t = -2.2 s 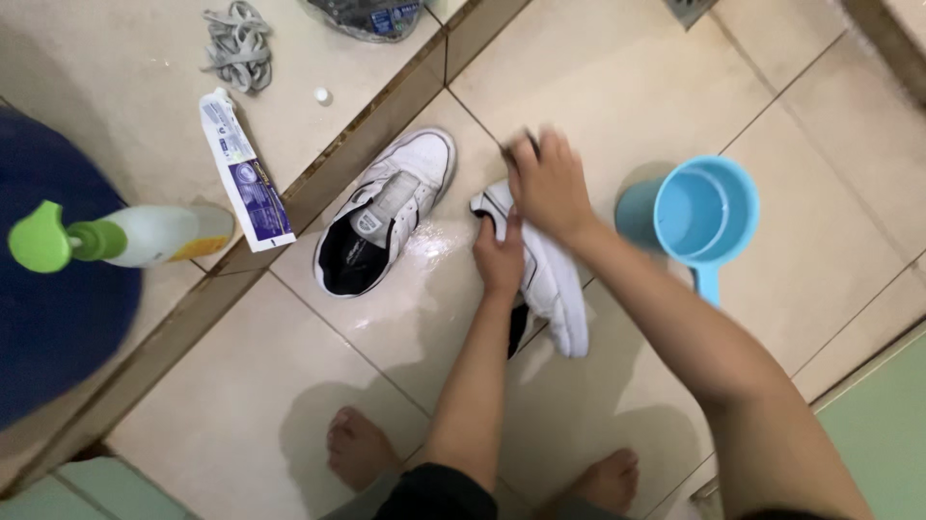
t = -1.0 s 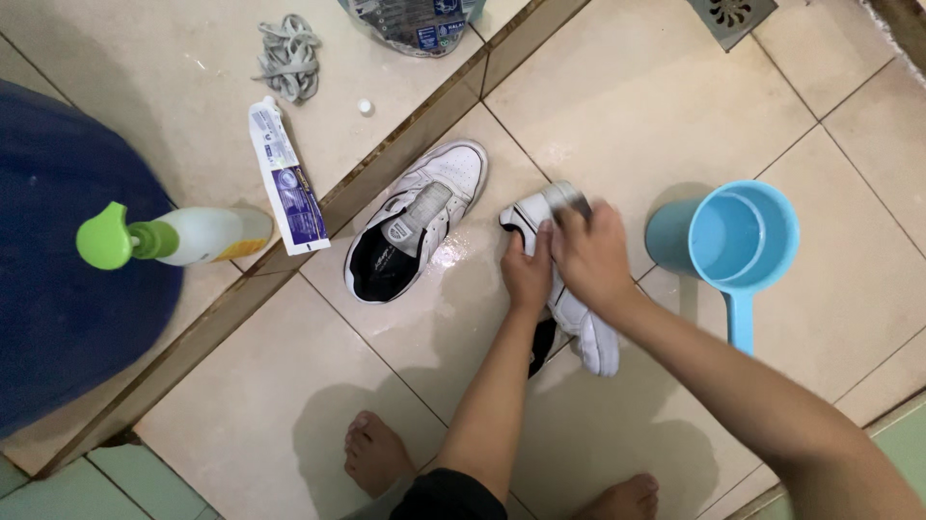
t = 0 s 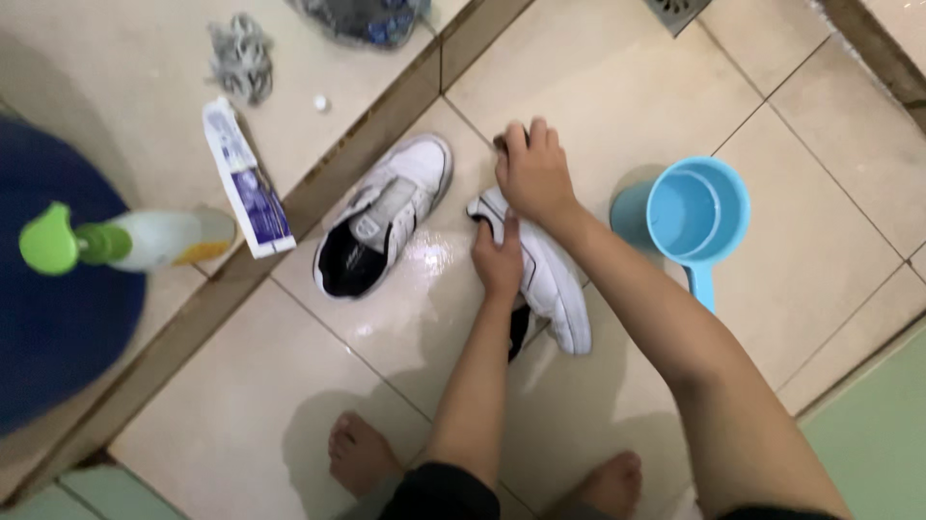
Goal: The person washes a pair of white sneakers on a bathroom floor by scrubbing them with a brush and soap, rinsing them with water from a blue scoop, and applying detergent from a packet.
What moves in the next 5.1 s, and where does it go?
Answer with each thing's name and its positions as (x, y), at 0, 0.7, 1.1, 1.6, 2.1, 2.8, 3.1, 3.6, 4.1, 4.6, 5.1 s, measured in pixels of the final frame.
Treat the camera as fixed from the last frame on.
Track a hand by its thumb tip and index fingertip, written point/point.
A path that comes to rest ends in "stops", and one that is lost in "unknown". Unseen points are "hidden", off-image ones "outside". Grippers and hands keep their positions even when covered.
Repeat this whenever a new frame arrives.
white sneaker with grey sole: (541, 269) (543, 273) (541, 254) (544, 272) (541, 273) (542, 271) (541, 267) (539, 262) (513, 250) (520, 240) (521, 247)
wooden scrub brush: (514, 146) (502, 149) (576, 302) (537, 172) (534, 181) (524, 179) (544, 194) (523, 158) (679, 213) (611, 221) (579, 212)
left hand: (514, 214)/(505, 231) (517, 219)/(506, 226) (515, 215)/(506, 224) (515, 212)/(506, 212) (512, 212)/(507, 225) (510, 210)/(505, 213) (514, 206)/(505, 210) (509, 207)/(504, 208) (458, 252)/(462, 247) (507, 273)/(506, 315) (513, 241)/(475, 200)
right hand: (504, 156)/(512, 139) (497, 152)/(502, 138) (581, 332)/(555, 291) (518, 190)/(510, 159) (516, 206)/(512, 164) (509, 195)/(501, 158) (529, 216)/(525, 180) (510, 175)/(506, 135) (707, 191)/(697, 153) (624, 210)/(635, 185) (593, 204)/(601, 171)

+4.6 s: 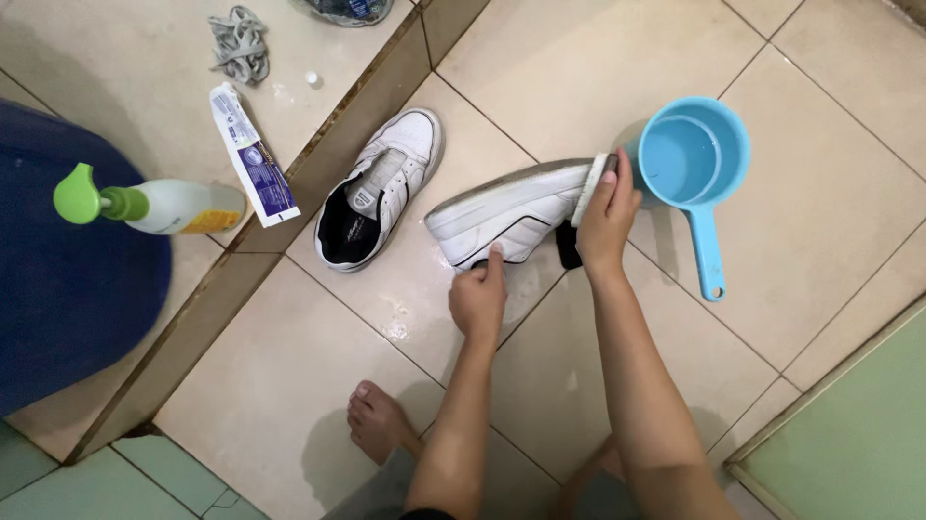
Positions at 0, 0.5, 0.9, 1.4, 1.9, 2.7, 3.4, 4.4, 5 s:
white sneaker with grey sole: (509, 217) (510, 223) (522, 201) (521, 202) (520, 207) (514, 217) (504, 196) (509, 193) (511, 207)
wooden scrub brush: (598, 191) (562, 183) (554, 166) (535, 106) (536, 109) (516, 156) (525, 124) (505, 173) (520, 133)
left hand: (498, 249)/(501, 292) (502, 218)/(466, 183) (526, 197)/(477, 166) (522, 204)/(479, 169) (520, 212)/(476, 179) (516, 210)/(476, 172) (510, 195)/(468, 159) (507, 199)/(469, 157) (511, 204)/(472, 163)
right hand: (608, 177)/(620, 152) (574, 173)/(581, 141) (559, 158)/(572, 138) (535, 91)/(544, 85) (528, 99)/(542, 96) (505, 167)/(525, 141) (518, 122)/(538, 103) (503, 185)/(524, 145) (511, 139)/(531, 111)

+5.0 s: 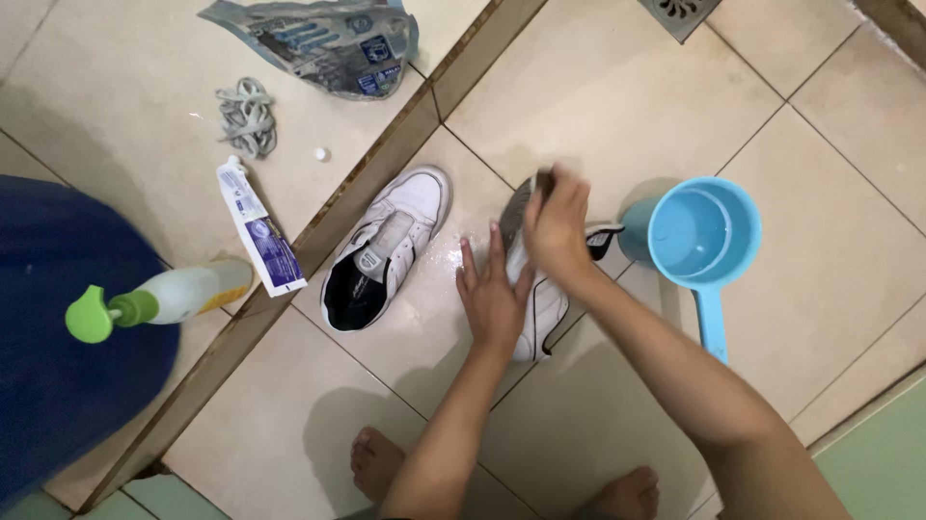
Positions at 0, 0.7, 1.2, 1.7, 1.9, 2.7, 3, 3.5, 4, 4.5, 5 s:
white sneaker with grey sole: (532, 269) (539, 265) (547, 259) (574, 284) (579, 280) (548, 235) (554, 242) (562, 245) (559, 250) (525, 237) (520, 198)
wooden scrub brush: (544, 191) (550, 145) (583, 165) (638, 268) (643, 280) (593, 166) (607, 212) (588, 158) (595, 184) (575, 241) (544, 257)
left hand: (533, 264)/(493, 222) (539, 262)/(493, 224) (552, 282)/(509, 235) (606, 309)/(543, 207) (601, 300)/(574, 221) (585, 259)/(535, 183) (604, 257)/(552, 184) (603, 271)/(553, 187) (610, 272)/(558, 188) (580, 258)/(517, 192) (543, 222)/(475, 164)
right hand: (535, 196)/(557, 169) (542, 142)/(564, 129) (590, 146)/(586, 120) (660, 252)/(653, 191) (658, 274)/(685, 209) (572, 180)/(572, 127) (578, 228)/(584, 176) (567, 170)/(572, 123) (565, 205)/(578, 153) (552, 258)/(555, 206) (528, 270)/(529, 231)

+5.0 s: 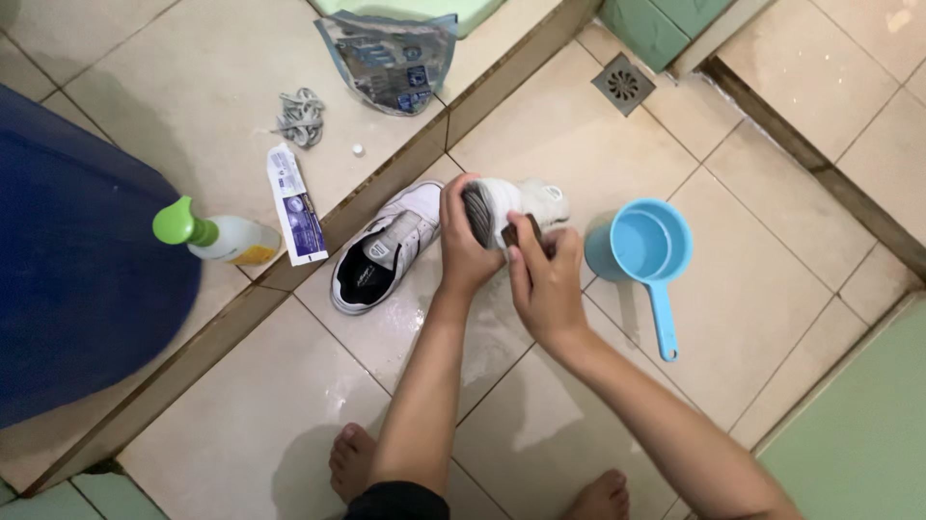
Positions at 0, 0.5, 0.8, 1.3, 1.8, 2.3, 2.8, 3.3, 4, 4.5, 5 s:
white sneaker with grey sole: (503, 208) (489, 213) (512, 236) (541, 253) (521, 234) (511, 281) (483, 309) (515, 288) (521, 248) (519, 252) (505, 247)
wooden scrub brush: (524, 235) (521, 207) (526, 151) (547, 147) (599, 230) (595, 253) (580, 267) (602, 272) (575, 311) (574, 326) (574, 326)
left hand: (519, 229)/(475, 180) (517, 227)/(476, 180) (549, 260)/(502, 198) (576, 270)/(533, 198) (541, 249)/(494, 188) (478, 295)/(507, 233) (422, 289)/(431, 284) (519, 279)/(494, 232) (501, 197)/(498, 172) (510, 195)/(509, 178) (494, 237)/(481, 191)
right hand: (512, 250)/(514, 213) (500, 226)/(502, 186) (509, 159)/(508, 128) (518, 156)/(522, 124) (634, 204)/(603, 173) (618, 225)/(591, 196) (613, 258)/(601, 223) (631, 267)/(614, 240) (556, 302)/(578, 292) (577, 287)/(592, 276) (548, 191)/(546, 176)

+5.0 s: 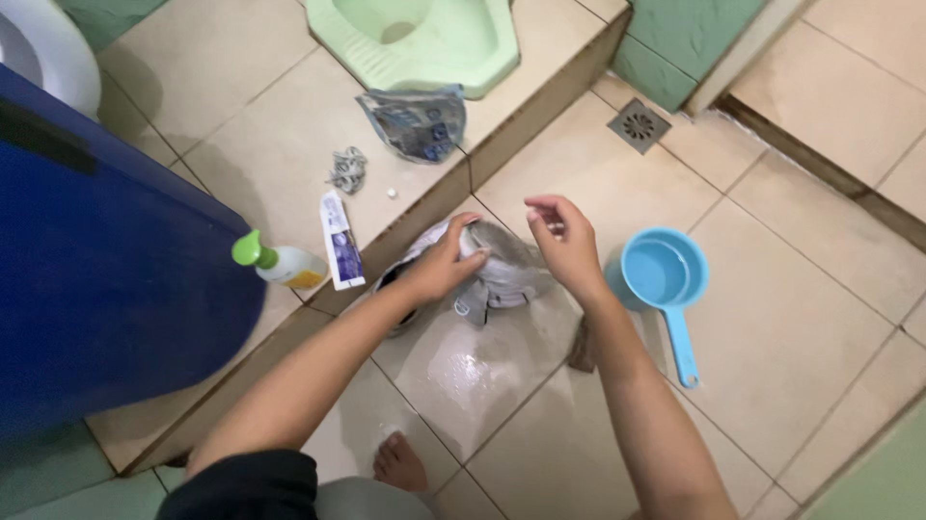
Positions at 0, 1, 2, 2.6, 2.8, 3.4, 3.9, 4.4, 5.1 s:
white sneaker with grey sole: (501, 269) (465, 283) (438, 284) stops
blue and silver detergent pouch: (417, 123) (523, 146) (534, 252) (536, 305) (535, 304) (515, 303) (522, 301) (523, 304) (529, 305)
left hand: (488, 259)/(478, 220) (408, 277)/(412, 235) (511, 325)/(510, 271) (524, 341)/(537, 320) (535, 366)/(549, 335) (516, 354)/(526, 331) (501, 319)/(506, 301) (492, 304)/(509, 304) (479, 281)/(503, 284)
right hand: (531, 216)/(530, 204) (561, 120)/(568, 139) (579, 223)/(556, 223) (549, 330)/(548, 275) (542, 328)/(546, 274) (528, 322)/(528, 284) (538, 315)/(532, 280) (542, 318)/(536, 294) (551, 321)/(544, 297)

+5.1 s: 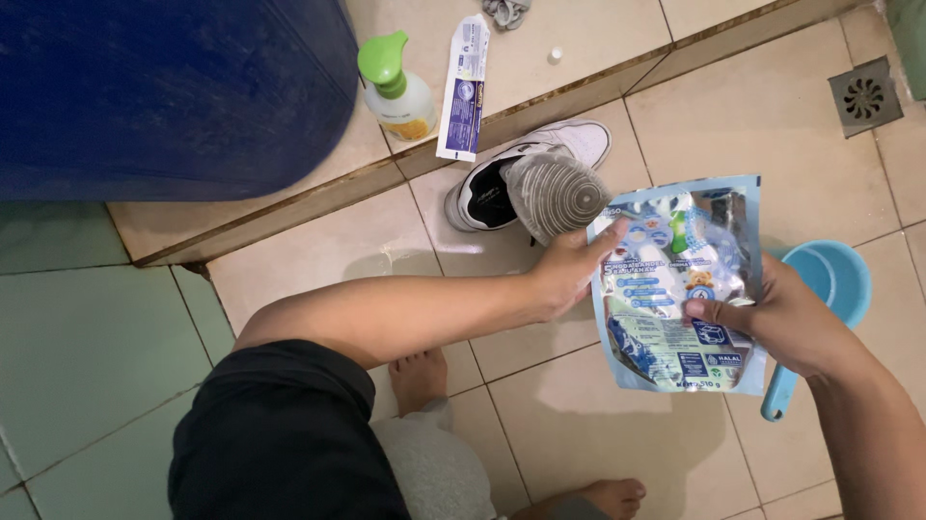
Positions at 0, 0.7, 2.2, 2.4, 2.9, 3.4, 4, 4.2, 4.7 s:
white sneaker with grey sole: (557, 198) (557, 198) (557, 198) (593, 215) (649, 234) (704, 251) (716, 251) (715, 250) (704, 241)
wooden scrub brush: (672, 327) (672, 327) (672, 327) (672, 327) (686, 311) (794, 264) (840, 288) (780, 263) (720, 245)
blue and silver detergent pouch: (680, 285) (660, 292) outside outside stops
left hand: (623, 223)/(641, 236) (622, 219)/(633, 235) (535, 201)/(557, 111) (510, 240)/(570, 137) (590, 264)/(634, 173) (649, 280)/(711, 200) (663, 290)/(716, 200) (669, 288)/(717, 198) (670, 287)/(716, 191)
right hand: (691, 312)/(688, 277) (662, 315)/(665, 283) (651, 18)/outside (692, 118)/(727, 98) (655, 310)/(705, 289) (766, 270)/(783, 252) (865, 279)/(842, 272) (772, 264)/(773, 239) (683, 273)/(713, 231)

